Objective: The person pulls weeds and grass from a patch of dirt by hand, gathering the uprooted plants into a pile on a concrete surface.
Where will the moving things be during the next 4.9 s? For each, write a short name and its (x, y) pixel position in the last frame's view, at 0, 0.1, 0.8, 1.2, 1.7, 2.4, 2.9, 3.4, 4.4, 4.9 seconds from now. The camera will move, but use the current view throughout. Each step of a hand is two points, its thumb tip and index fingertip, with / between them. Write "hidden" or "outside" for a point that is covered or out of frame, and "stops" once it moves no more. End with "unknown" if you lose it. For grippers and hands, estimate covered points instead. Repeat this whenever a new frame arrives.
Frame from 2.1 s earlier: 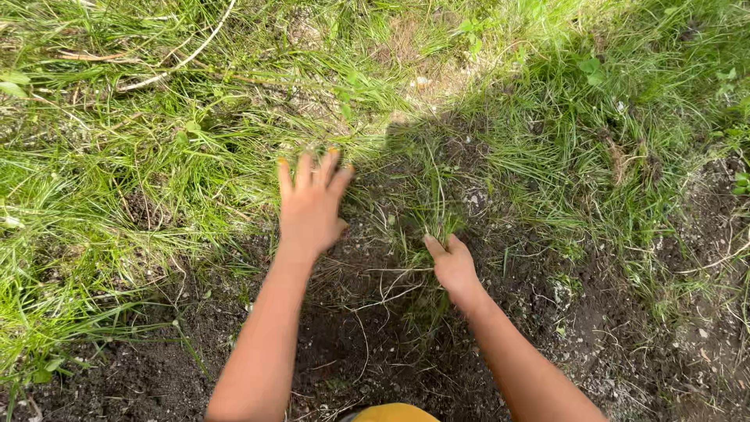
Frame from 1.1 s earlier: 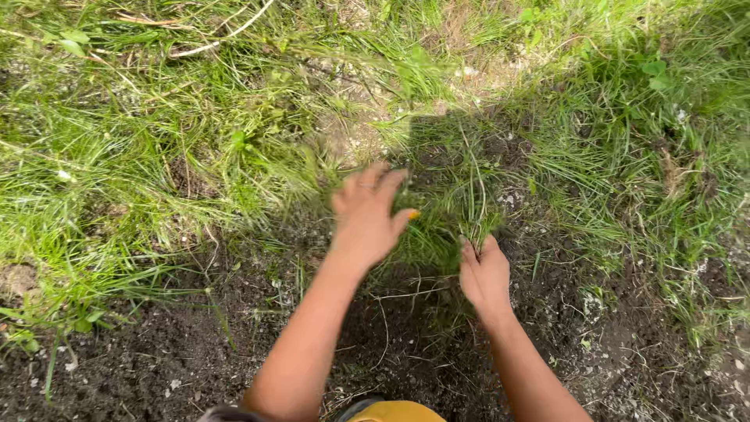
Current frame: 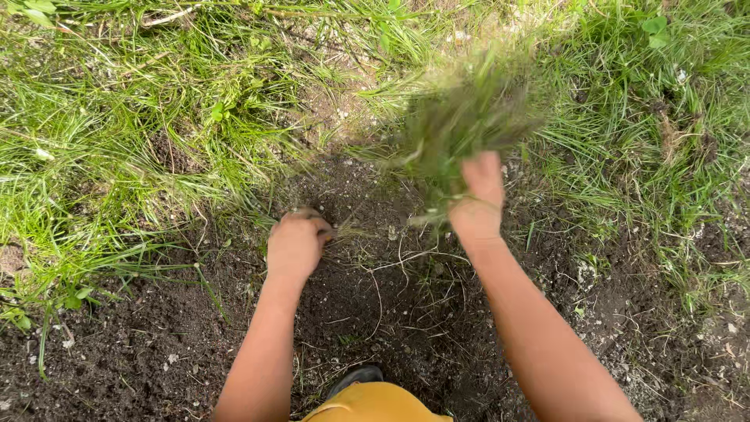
bunch of grass with dry roots: (466, 123) (422, 191) (473, 165) (516, 125) (508, 139) (459, 256) (705, 364) outside hidden hidden
left hand: (325, 241)/(329, 229) (323, 234)/(325, 228) (339, 208)/(342, 189) (312, 215)/(323, 199) (329, 233)/(345, 226) (471, 268)/(439, 265) (605, 337)/(598, 312) (642, 412)/(634, 391) (277, 170)/(266, 143) (194, 155)/(205, 105)
right hand: (457, 180)/(455, 166) (452, 209)/(438, 188) (483, 190)/(481, 183) (546, 157)/(549, 164) (511, 180)/(516, 164) (434, 264)/(443, 256) (702, 384)/(709, 389) outside (481, 259)/(476, 247) (343, 222)/(341, 206)

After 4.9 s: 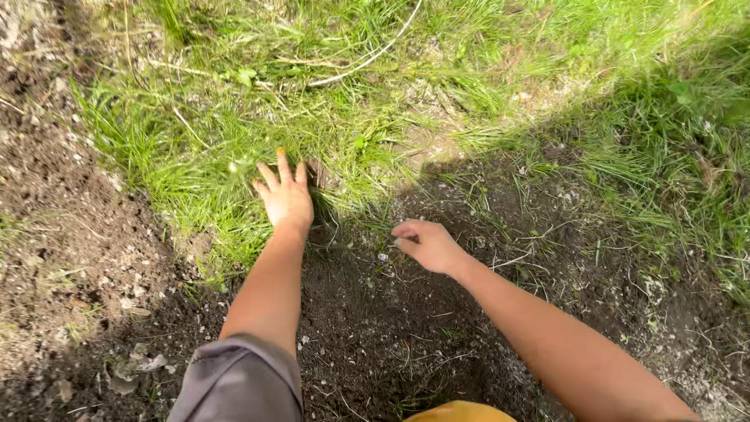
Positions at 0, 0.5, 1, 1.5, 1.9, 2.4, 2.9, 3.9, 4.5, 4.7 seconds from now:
bunch of long green grass: (299, 170) (324, 202) (382, 222) (403, 211) (424, 211) (437, 187) (499, 156) (438, 139) (416, 189) (423, 191)
left hand: (288, 194)/(299, 160) (328, 230)/(331, 226) (299, 270)/(262, 213) (257, 227)/(256, 238) (315, 264)/(319, 267) (363, 218)/(366, 200) (427, 187)/(435, 160) (197, 210)/(188, 149) (214, 215)/(218, 211) (308, 220)/(317, 214)
right hand: (400, 245)/(397, 234) (368, 242)/(366, 228) (430, 212)/(427, 201) (426, 222)/(427, 199) (452, 216)/(448, 206) (487, 199)/(488, 188) (533, 176)/(531, 166) (435, 154)/(443, 153) (430, 213)/(432, 207) (423, 221)/(434, 215)

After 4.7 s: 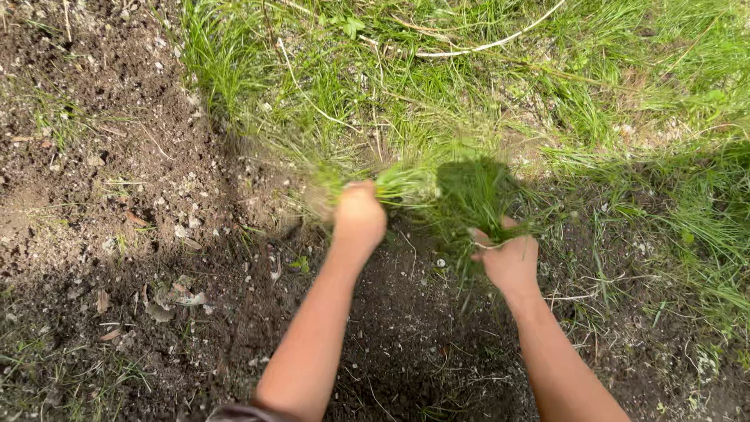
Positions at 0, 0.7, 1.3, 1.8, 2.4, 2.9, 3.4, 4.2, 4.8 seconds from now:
bunch of long green grass: (471, 209) (484, 167) (445, 196) (436, 193) (423, 185) (436, 190) (437, 164) (443, 193) (432, 232)
small leafy weed tuft: hidden (324, 190) (305, 198) (294, 211) (248, 159) (316, 203) (252, 219) (294, 201) hidden
left hand: (362, 200)/(371, 197) (316, 200)/(317, 183) (276, 193)/(282, 189) (264, 217)/(281, 204) (232, 171)/(236, 165) (288, 211)/(301, 203) (236, 216)/(243, 202) (268, 188)/(280, 189) (330, 139)/(341, 119)
right hand: (473, 241)/(485, 239) (490, 199)/(488, 183) (479, 232)/(468, 204) (471, 228)/(459, 202) (462, 198)/(450, 182) (471, 214)/(467, 190) (470, 188)/(459, 161) (463, 232)/(453, 210) (461, 276)/(459, 248)

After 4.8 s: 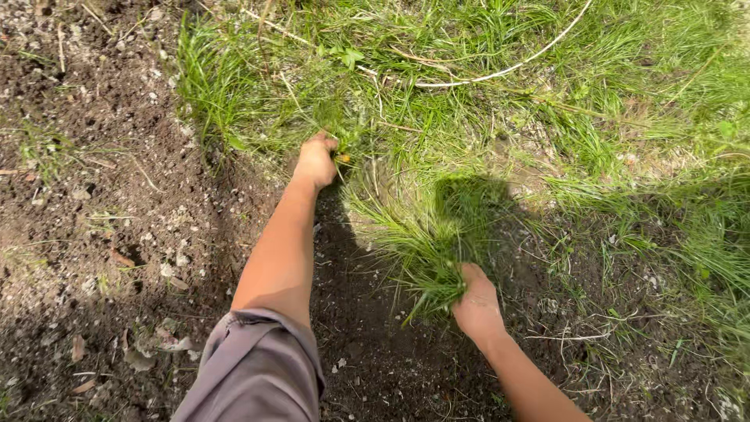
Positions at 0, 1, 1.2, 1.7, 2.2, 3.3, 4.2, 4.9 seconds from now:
bunch of long green grass: (431, 252) (549, 322) (518, 372) outside outside hidden hidden hidden
left hand: (328, 162)/(339, 143) (478, 294)/(468, 272) (475, 319)/(459, 303) outside outside (453, 325)/(450, 319) outside outside
right hand: (462, 297)/(458, 268) (566, 366)/(567, 345) outside/(551, 420) outside outside outside outside outside

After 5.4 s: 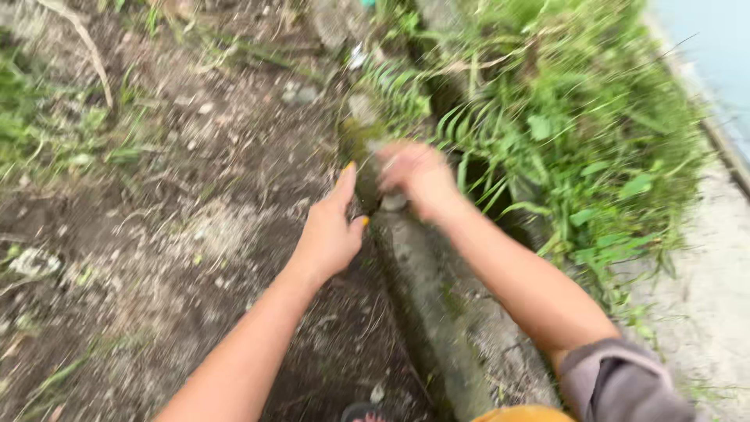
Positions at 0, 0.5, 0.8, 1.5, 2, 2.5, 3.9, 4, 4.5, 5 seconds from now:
left hand: (361, 220)/(352, 171) (296, 236)/(282, 239) (204, 281)/(196, 278) (114, 352)/(113, 344) (36, 353)/outside (23, 372)/(30, 365) (283, 192)/(284, 171) (224, 203)/(224, 182) outside outside
right hand: (402, 162)/(394, 149) (407, 142)/(402, 128) (242, 151)/(232, 118) (181, 141)/(176, 141) (80, 170)/(57, 170) (75, 300)/(60, 272) (609, 75)/(643, 64) (461, 72)/(471, 52) (55, 295)/(34, 279) outside

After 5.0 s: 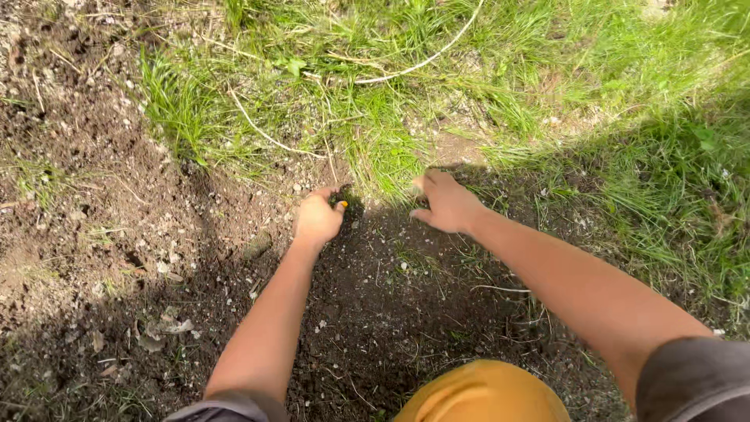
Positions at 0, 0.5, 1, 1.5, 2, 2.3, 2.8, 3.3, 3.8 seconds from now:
tangled clump of grass and weeds: (387, 158) (399, 138) (405, 159) (351, 131) (336, 109) (334, 91) (360, 153) (520, 265) (655, 401)
long pale curved stem: (428, 60) (428, 60) (428, 60) (428, 60) (428, 60) (398, 11) (385, 66) (374, 108) hidden
left hand: (342, 209)/(335, 199) (298, 188)/(279, 173) (223, 91)/(208, 70) (318, 125)/(315, 126) (325, 120)/(313, 117) (328, 128)/(318, 124) (323, 150)/(319, 143) (489, 210)/(496, 208) (623, 371)/(635, 365)
right hand: (413, 218)/(419, 185) (398, 160)/(411, 147) (426, 159)/(428, 156) (400, 102)/(397, 102) (362, 70)/(358, 63) (354, 88)/(352, 78) (403, 176)/(405, 165) (552, 321)/(559, 303) outside

